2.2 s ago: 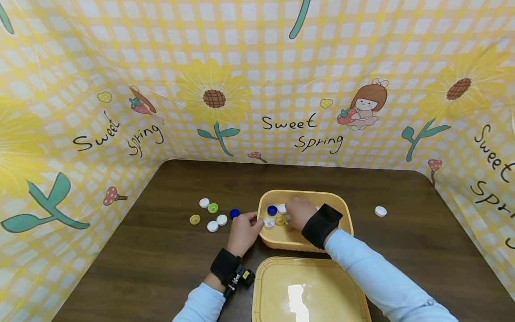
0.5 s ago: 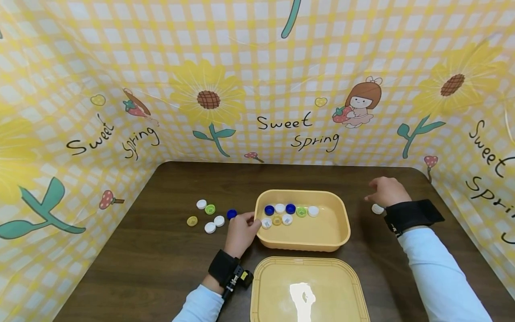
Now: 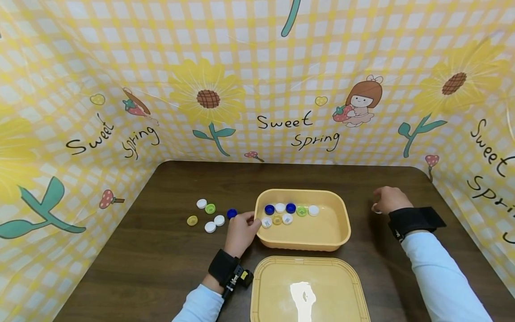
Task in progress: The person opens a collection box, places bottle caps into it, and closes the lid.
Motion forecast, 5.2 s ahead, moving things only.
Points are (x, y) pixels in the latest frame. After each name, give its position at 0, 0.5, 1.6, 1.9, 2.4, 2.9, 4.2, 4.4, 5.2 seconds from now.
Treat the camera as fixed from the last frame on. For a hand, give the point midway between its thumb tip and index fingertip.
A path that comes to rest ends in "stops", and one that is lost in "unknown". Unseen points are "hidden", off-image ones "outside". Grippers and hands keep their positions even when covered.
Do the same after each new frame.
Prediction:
white bottle cap: (377, 208) (375, 207) (372, 205) (366, 193) (346, 186) (320, 196) hidden hidden hidden
right hand: (364, 200) (364, 207) (361, 206) (352, 195) (332, 187) (307, 199) (290, 221) (291, 219) (287, 217)

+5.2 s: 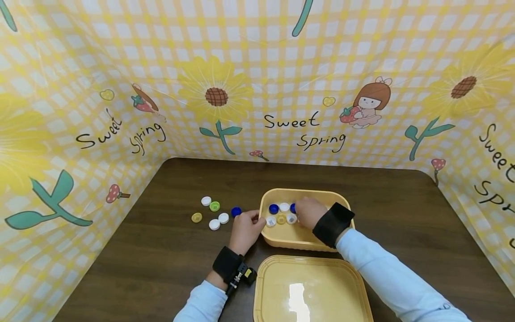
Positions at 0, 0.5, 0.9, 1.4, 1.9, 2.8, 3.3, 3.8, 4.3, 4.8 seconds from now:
left hand: (255, 214) (255, 215) (255, 215) (256, 214) (255, 214) (256, 214) (256, 214) (240, 209) (194, 209) (194, 216)
right hand: (292, 217) (293, 218) (294, 216) (319, 204) (337, 207) stops

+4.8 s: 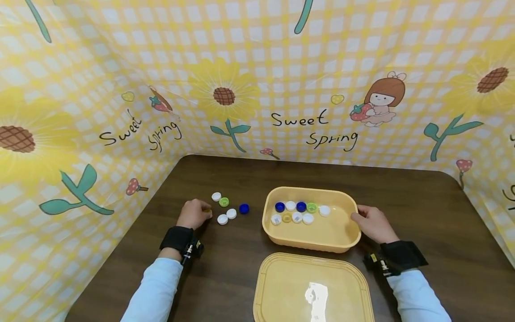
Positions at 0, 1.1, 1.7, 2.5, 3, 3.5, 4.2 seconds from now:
yellow bottle cap: (208, 212) (226, 192) (308, 188) (343, 207) hidden hidden (335, 214)
left hand: (204, 210) (224, 191) (305, 190) (333, 211) (329, 214) (327, 214) (328, 206)

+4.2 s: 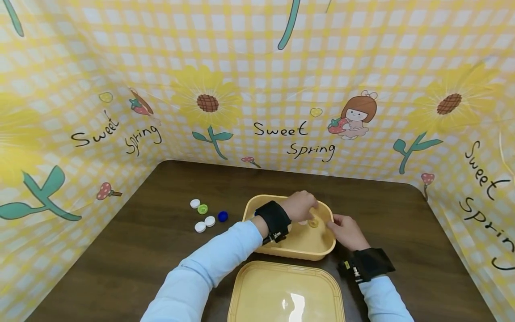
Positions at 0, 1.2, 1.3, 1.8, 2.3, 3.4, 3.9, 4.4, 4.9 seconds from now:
white bottle cap: (200, 227) (200, 227) (200, 227) (200, 227) (200, 226) (207, 217) (239, 200) (279, 202) (302, 218)
left hand: (307, 213) (207, 192) (201, 197) (194, 220) (196, 225) (202, 217) (235, 198) (276, 201) (293, 219)

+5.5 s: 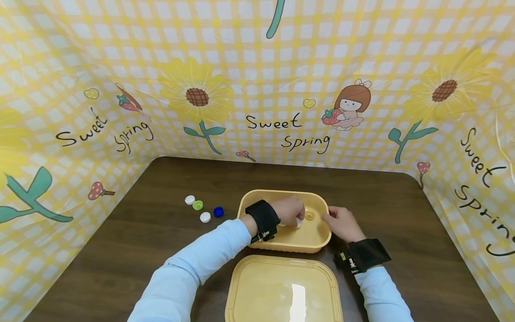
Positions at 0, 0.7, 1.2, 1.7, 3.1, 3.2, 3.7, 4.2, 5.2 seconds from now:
white bottle cap: (205, 217) (205, 217) (205, 217) hidden (205, 218) (205, 218) (205, 217) (207, 210) (268, 188)
left hand: (287, 222) (287, 223) (286, 218) (271, 199) (200, 218) (200, 218) (200, 218) (201, 210) (262, 189)

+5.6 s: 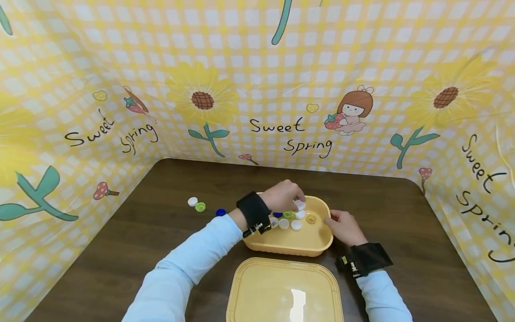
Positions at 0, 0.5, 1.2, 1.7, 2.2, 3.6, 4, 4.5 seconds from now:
white bottle cap: (299, 205) (314, 222) (315, 228) stops
left hand: (293, 206) (305, 225) (306, 228) (305, 226) (302, 223) (230, 197) (221, 205) (218, 212)

